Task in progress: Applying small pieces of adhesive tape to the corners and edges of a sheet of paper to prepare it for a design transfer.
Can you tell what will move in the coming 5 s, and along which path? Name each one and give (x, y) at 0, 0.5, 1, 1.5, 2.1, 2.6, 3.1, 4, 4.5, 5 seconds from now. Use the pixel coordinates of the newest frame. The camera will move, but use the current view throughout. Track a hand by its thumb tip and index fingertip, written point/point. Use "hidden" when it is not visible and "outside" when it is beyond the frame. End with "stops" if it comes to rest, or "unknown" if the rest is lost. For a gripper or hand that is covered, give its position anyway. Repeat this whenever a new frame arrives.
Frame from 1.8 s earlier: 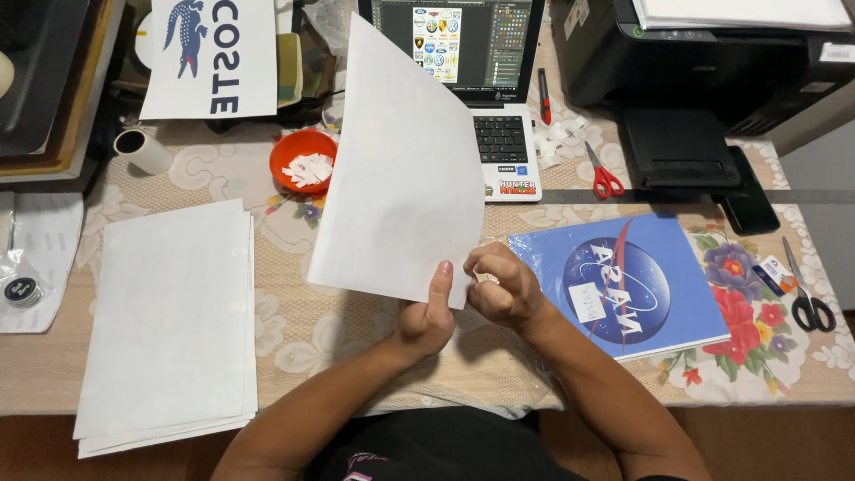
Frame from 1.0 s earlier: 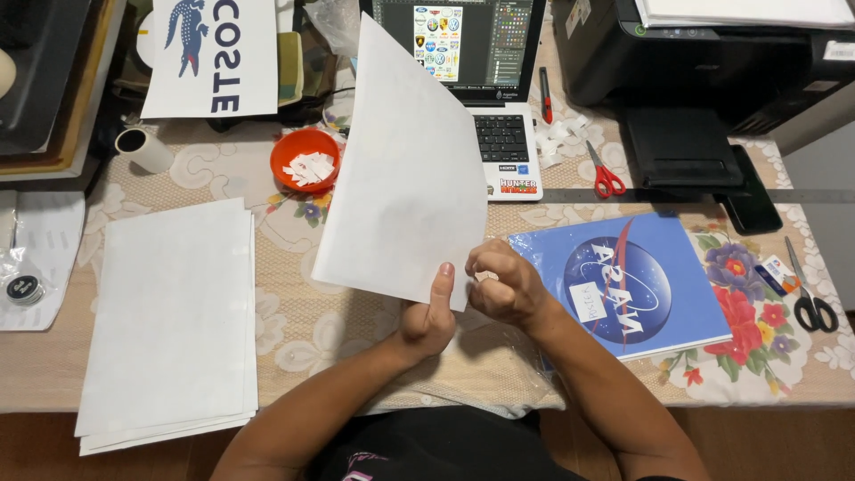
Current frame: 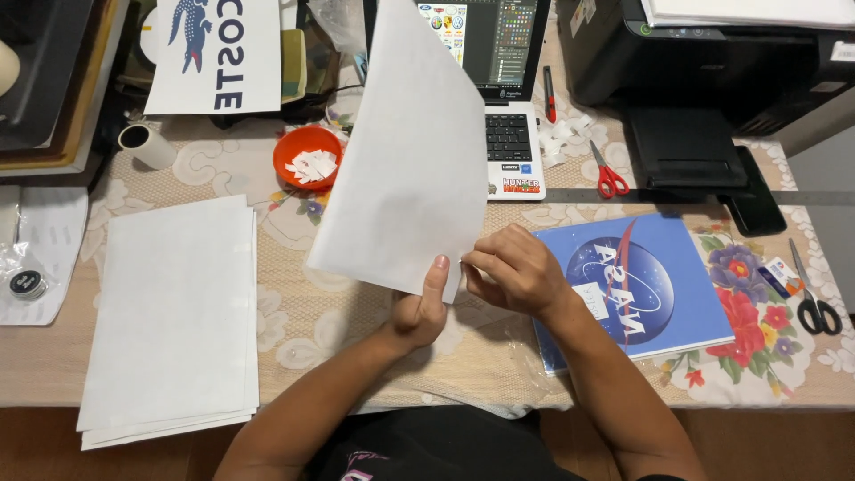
white paper sheet: (405, 163) (432, 164) (418, 163) (386, 157) (407, 157) (466, 176) (479, 167) (455, 275) (447, 288) (447, 286)
small piece of adhesive tape: hidden hidden (465, 268) (450, 254) (455, 263) hidden hidden hidden (520, 196) (497, 204)
left hand: (447, 253)/(441, 230) (442, 262)/(444, 251) (425, 241)/(433, 233) (381, 243)/(388, 224) (392, 242)/(398, 223) (417, 239)/(432, 216) (425, 248)/(446, 232) (380, 312)/(363, 273) (366, 300)/(334, 291) (338, 200)/(348, 202)
right hand: (465, 258)/(465, 259) (468, 264)/(472, 262) (468, 272)/(474, 271) (462, 262)/(466, 252) (461, 265)/(461, 264) (473, 280)/(464, 257) (472, 263)/(480, 252) (566, 172)/(550, 173) (520, 208)/(534, 203) (504, 215)/(508, 208)

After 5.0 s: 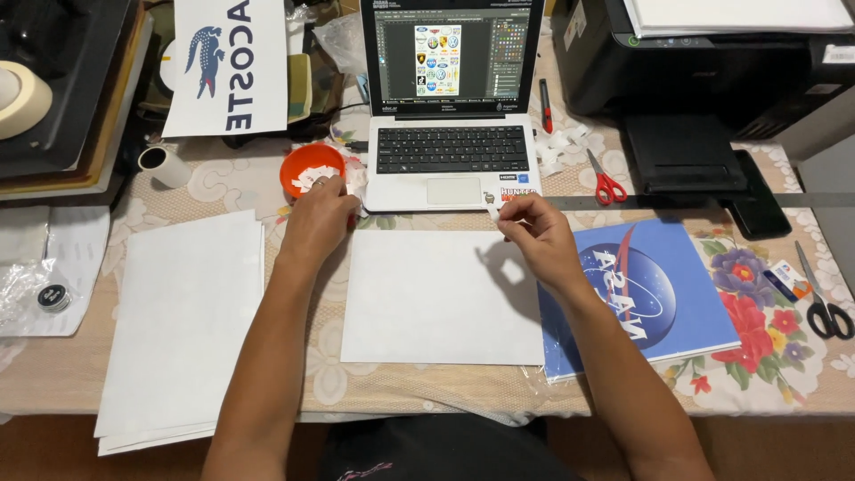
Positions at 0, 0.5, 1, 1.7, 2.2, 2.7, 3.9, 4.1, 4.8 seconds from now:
small piece of adhesive tape: (493, 212) (474, 235) (472, 251) (462, 249) (463, 241) stops
small white backing strip: hidden (399, 215) (446, 236) (456, 247) (460, 241) (457, 237) hidden hidden hidden
left hand: (342, 213)/(352, 215) (397, 203)/(401, 199) (443, 235)/(449, 228) (454, 251)/(458, 248) (459, 246)/(459, 241) (455, 239)/(457, 236) (456, 239)/(456, 237) (456, 240)/(456, 237) (463, 244)/(460, 239)
right hand: (500, 223)/(504, 217) (486, 233)/(480, 224) (478, 239)/(478, 225) (468, 249)/(467, 230) (469, 242)/(474, 232) (465, 244)/(467, 231) (467, 242)/(475, 234) (468, 243)/(475, 236) (474, 239)/(483, 232)

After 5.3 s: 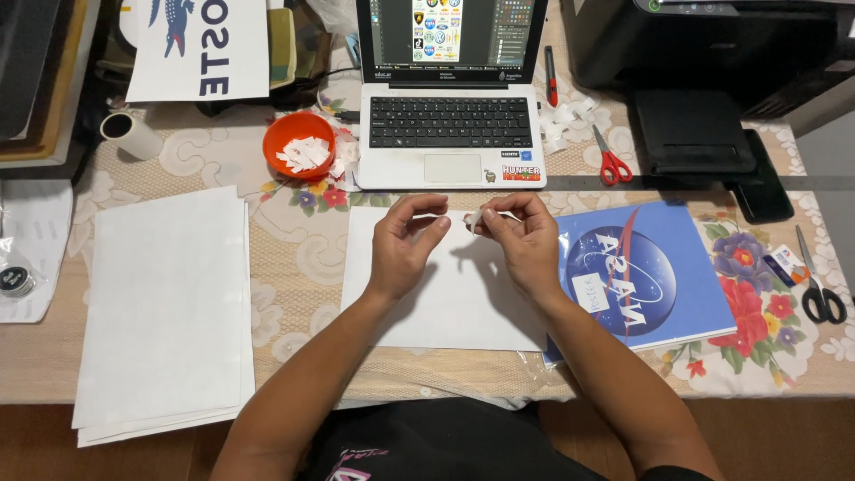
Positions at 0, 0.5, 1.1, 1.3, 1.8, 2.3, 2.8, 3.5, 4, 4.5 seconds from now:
small piece of adhesive tape: (473, 219) (468, 226) (471, 228) (469, 221) (462, 228) (463, 231) (462, 223) (458, 223) (459, 226) (458, 231)
small white backing strip: (473, 219) (466, 227) (468, 229) (467, 221) (456, 231) (458, 232) (461, 223) (458, 223) (459, 226) (458, 231)
left hand: (450, 218)/(447, 201) (477, 243)/(467, 215) (476, 241)/(469, 221) (469, 236)/(465, 219) (463, 240)/(464, 221) (463, 243)/(463, 219) (457, 234)/(459, 218) (455, 224)/(457, 214) (454, 225)/(453, 215) (453, 225)/(451, 215)
right hand: (490, 212)/(499, 207) (478, 219)/(491, 211) (479, 219)/(488, 212) (476, 223)/(478, 211) (467, 234)/(466, 213) (468, 232)/(468, 221) (470, 229)/(464, 223) (468, 231)/(463, 225) (469, 232)/(464, 225) (460, 245)/(462, 227)

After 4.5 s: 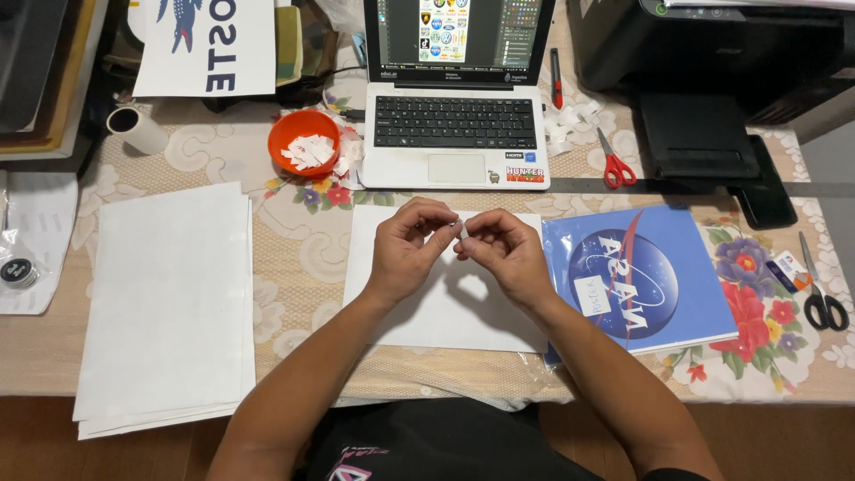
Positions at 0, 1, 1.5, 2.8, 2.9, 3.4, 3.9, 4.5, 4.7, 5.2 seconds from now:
left hand: (458, 225)/(455, 215) (462, 221)/(461, 224) (457, 222)/(459, 231) (446, 217)/(451, 225) (447, 218)/(451, 226) (463, 230)/(460, 237) (455, 225)/(461, 239) (442, 221)/(451, 234) (439, 219)/(449, 230) (433, 216)/(443, 227)
right hand: (464, 245)/(467, 227) (469, 233)/(470, 230) (463, 240)/(468, 236) (461, 257)/(463, 212) (459, 255)/(465, 211) (460, 247)/(479, 214) (468, 240)/(481, 216) (467, 240)/(484, 207) stops

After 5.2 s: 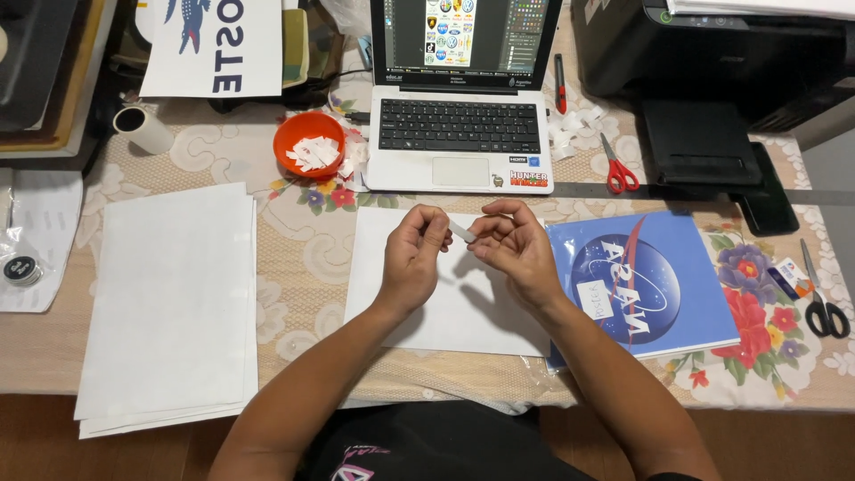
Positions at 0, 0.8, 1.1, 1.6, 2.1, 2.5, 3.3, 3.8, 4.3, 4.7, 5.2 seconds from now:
white paper sheet: (448, 279) (448, 279) (448, 279) (448, 279) (448, 279) (448, 279) (444, 289) (442, 231) (438, 186) (385, 156) (354, 184)
small piece of adhesive tape: (462, 232) (467, 226) (469, 226) (454, 226) (434, 205) hidden hidden hidden hidden hidden hidden
small white backing strip: (462, 232) (467, 226) (469, 226) (454, 226) (434, 205) hidden hidden hidden hidden hidden hidden
left hand: (438, 218)/(447, 230) (429, 209)/(446, 218) (462, 230)/(459, 231) (403, 190)/(403, 192) (428, 204)/(423, 199) (303, 152)/(284, 132) (373, 219)/(357, 209) (228, 222)/(358, 174) (430, 277)/(449, 253) (436, 245)/(442, 230) (449, 249)/(439, 223)
right hand: (474, 248)/(488, 210) (483, 236)/(504, 212) (484, 235)/(504, 211) (470, 241)/(485, 212) (469, 238)/(484, 212) (463, 243)/(473, 224) (489, 253)/(493, 223) (532, 196)/(536, 182) (539, 150)/(550, 132) (466, 248)/(475, 212) (465, 240)/(483, 219)

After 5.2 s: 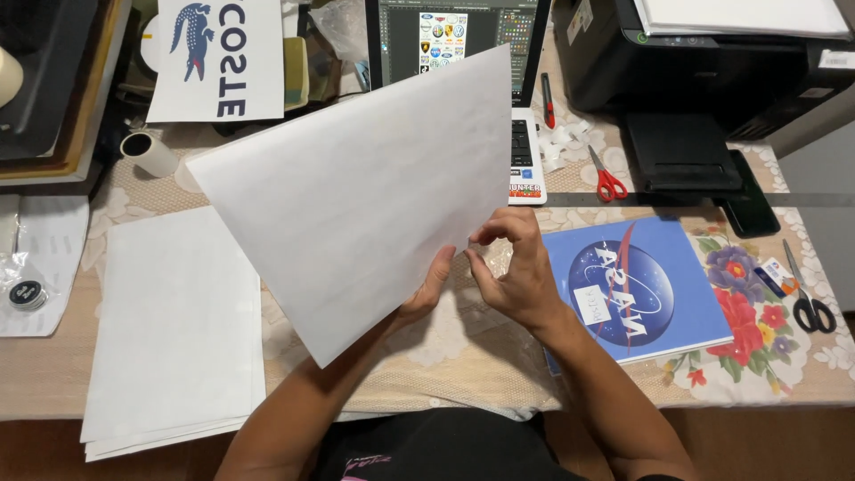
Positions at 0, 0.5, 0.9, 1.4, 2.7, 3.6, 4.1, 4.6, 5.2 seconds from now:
white paper sheet: (361, 198) (361, 201) (375, 206) (385, 206) (415, 194) (422, 251) (437, 282) stops
small piece of adhesive tape: hidden hidden (473, 243) (477, 246) hidden (522, 235) (491, 245) (472, 257) (463, 257)
left hand: (453, 258)/(442, 233) (459, 240)/(447, 216) (449, 246)/(439, 224) (450, 253)/(439, 231) (428, 236)/(422, 213) (454, 299)/(438, 304) (479, 399)/(483, 397) (346, 208)/(353, 198) (409, 230)/(409, 218)
right hand: (470, 248)/(487, 227) (467, 249)/(485, 237) (470, 254)/(479, 247) (480, 250)/(487, 243) (471, 273)/(480, 293) (532, 244)/(595, 240) (503, 243)/(540, 225) (481, 255)/(510, 232) (473, 255)/(498, 216)

